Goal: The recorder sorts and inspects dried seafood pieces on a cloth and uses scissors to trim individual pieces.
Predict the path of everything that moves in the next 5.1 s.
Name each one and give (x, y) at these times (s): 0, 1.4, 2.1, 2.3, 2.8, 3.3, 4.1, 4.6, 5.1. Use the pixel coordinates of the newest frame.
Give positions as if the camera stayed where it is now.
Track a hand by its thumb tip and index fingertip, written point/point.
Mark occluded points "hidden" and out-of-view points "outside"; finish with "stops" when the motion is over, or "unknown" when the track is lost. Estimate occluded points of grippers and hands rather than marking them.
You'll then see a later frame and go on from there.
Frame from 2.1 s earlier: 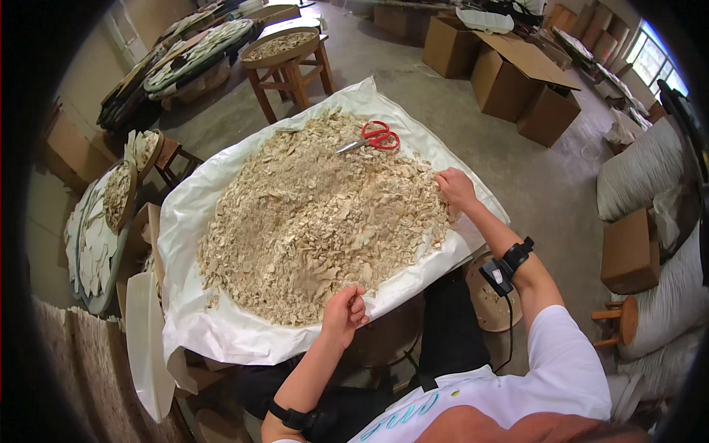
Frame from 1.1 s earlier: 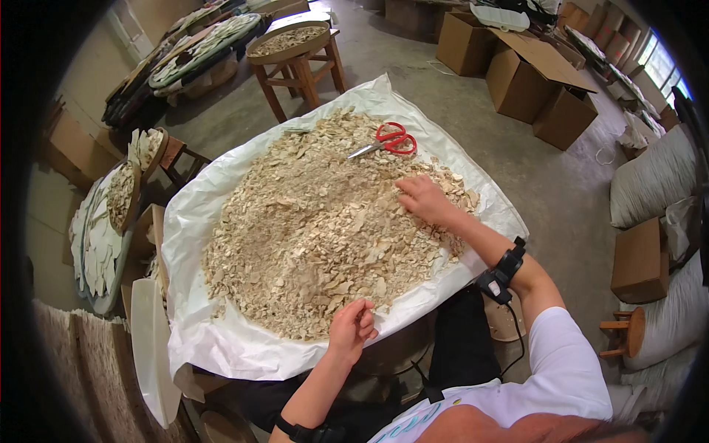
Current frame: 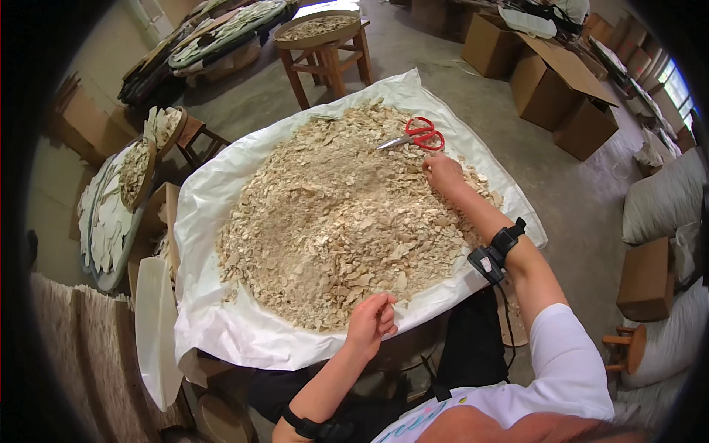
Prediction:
small beige dried seafood flake: (427, 162) (384, 280) (373, 278) hidden hidden hidden hidden hidden hidden
thin pale dried seafood sliver: hidden hidden hidden (451, 218) (439, 224) (411, 285) hidden hidden hidden
left hand: (382, 293)/(392, 302) (377, 281)/(382, 281) (372, 280)/(372, 281) (352, 279)/(353, 272) (372, 287)/(378, 283) (401, 293)/(406, 297) (382, 277)/(381, 272) (380, 288)/(385, 278) (381, 290)/(389, 281)
right hand: (430, 170)/(429, 169) (393, 279)/(390, 279) (406, 272)/(406, 270) (452, 221)/(452, 217) (448, 227)/(449, 225) (425, 291)/(421, 285) (430, 251)/(426, 246) (430, 225)/(426, 214) (412, 232)/(410, 226)

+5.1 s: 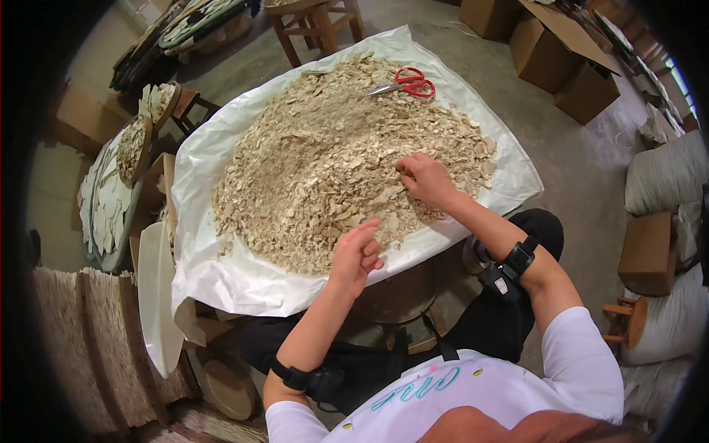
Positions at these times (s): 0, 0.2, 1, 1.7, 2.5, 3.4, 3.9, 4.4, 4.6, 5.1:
small beige dried seafood piece: hidden hidden hidden hidden hidden (369, 157) (370, 197) (364, 201) stops
left hand: (371, 229)/(379, 222) (368, 222)/(377, 217) (361, 222)/(370, 220) (368, 221)/(378, 217) (349, 218)/(360, 216) (365, 221)/(378, 221) (360, 208)/(366, 203) (363, 209)/(366, 209) stops
right hand: (403, 174)/(401, 169) (401, 177)/(400, 171) (410, 164)/(402, 161) (399, 173)/(396, 148) (383, 158)/(373, 150) (375, 162)/(374, 156) (377, 200)/(376, 200) (371, 199)/(367, 202) (371, 203)/(366, 205) (374, 206)/(372, 202)

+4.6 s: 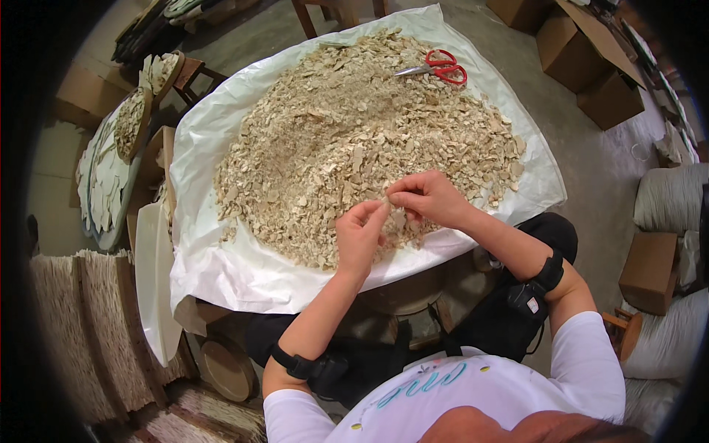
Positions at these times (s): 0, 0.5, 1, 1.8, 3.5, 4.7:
red-handled scissors: (431, 69) (431, 69) (431, 69) (431, 69) (417, 149) (409, 158)
small beige dried seafood piece: (387, 197) (390, 199) (393, 198) (392, 216) hidden (373, 191)
left hand: (385, 206)/(387, 208) (388, 204)/(388, 206) (388, 199)/(392, 203) (389, 215)/(388, 219) (367, 188)/(374, 194) (367, 190)/(371, 192)
right hand: (395, 199)/(389, 199) (398, 201)/(396, 197) (399, 198)/(395, 199) (456, 112)/(454, 99) (450, 162)/(421, 158) (425, 185)/(406, 155)

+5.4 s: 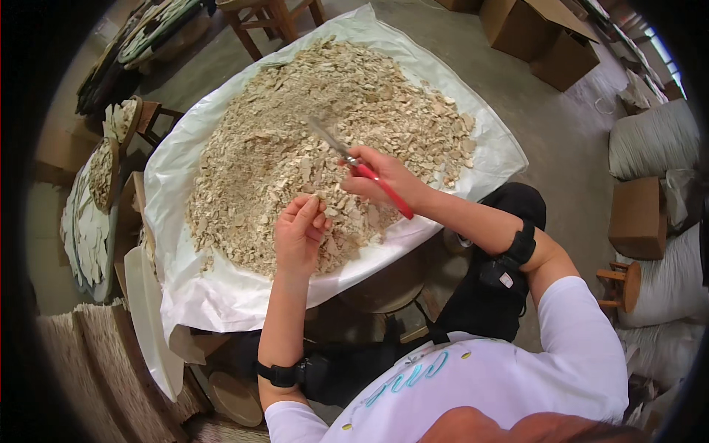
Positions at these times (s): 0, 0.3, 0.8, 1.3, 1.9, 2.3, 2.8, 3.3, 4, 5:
red-handled scissors: (359, 167) (349, 171) (354, 179) (346, 197) (346, 196) (351, 192) (348, 198) (355, 201) (359, 206) (362, 206)
small beige dried seafood piece: (321, 203) (347, 219) (323, 193) (292, 190) (291, 188) (300, 191) (299, 190) (284, 191) (295, 190) (297, 189)
left hand: (310, 200)/(315, 197) (336, 217)/(336, 216) (317, 202)/(323, 190) (289, 196)/(289, 188) (289, 197)/(291, 190) (291, 197)/(293, 191) (295, 196)/(294, 189) (280, 197)/(280, 186) (288, 195)/(287, 191) (292, 194)/(287, 190)
right hand: (344, 176)/(340, 165) (337, 186)/(339, 162) (343, 196)/(349, 169) (344, 216)/(344, 184) (348, 216)/(349, 187) (351, 211)/(349, 182) (352, 215)/(351, 186) (353, 218)/(355, 188) (357, 224)/(362, 201) (358, 223)/(364, 199)

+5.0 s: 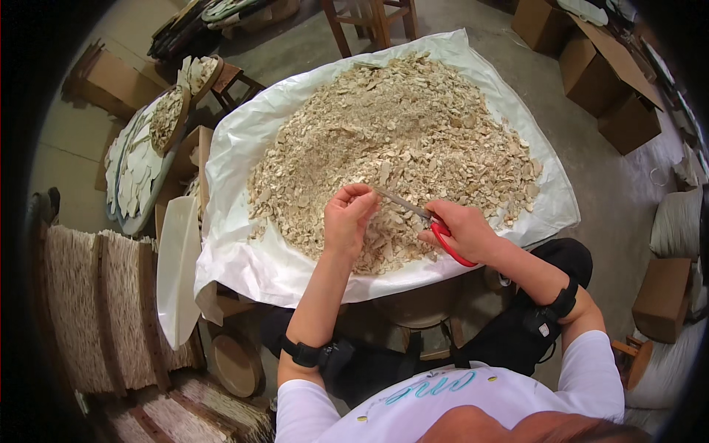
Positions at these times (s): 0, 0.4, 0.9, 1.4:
red-handled scissors: (432, 221) (438, 220) (441, 221) (447, 190)
small beige dried seafood piece: (376, 189) (379, 194) (382, 196) (391, 197)
left hand: (370, 193)/(365, 187) (375, 199)/(371, 189) (377, 201)/(373, 191) (380, 198)/(388, 192)
right hand: (424, 236)/(434, 216) (433, 235)/(439, 210) (436, 236)/(440, 213) (444, 206)/(449, 189)

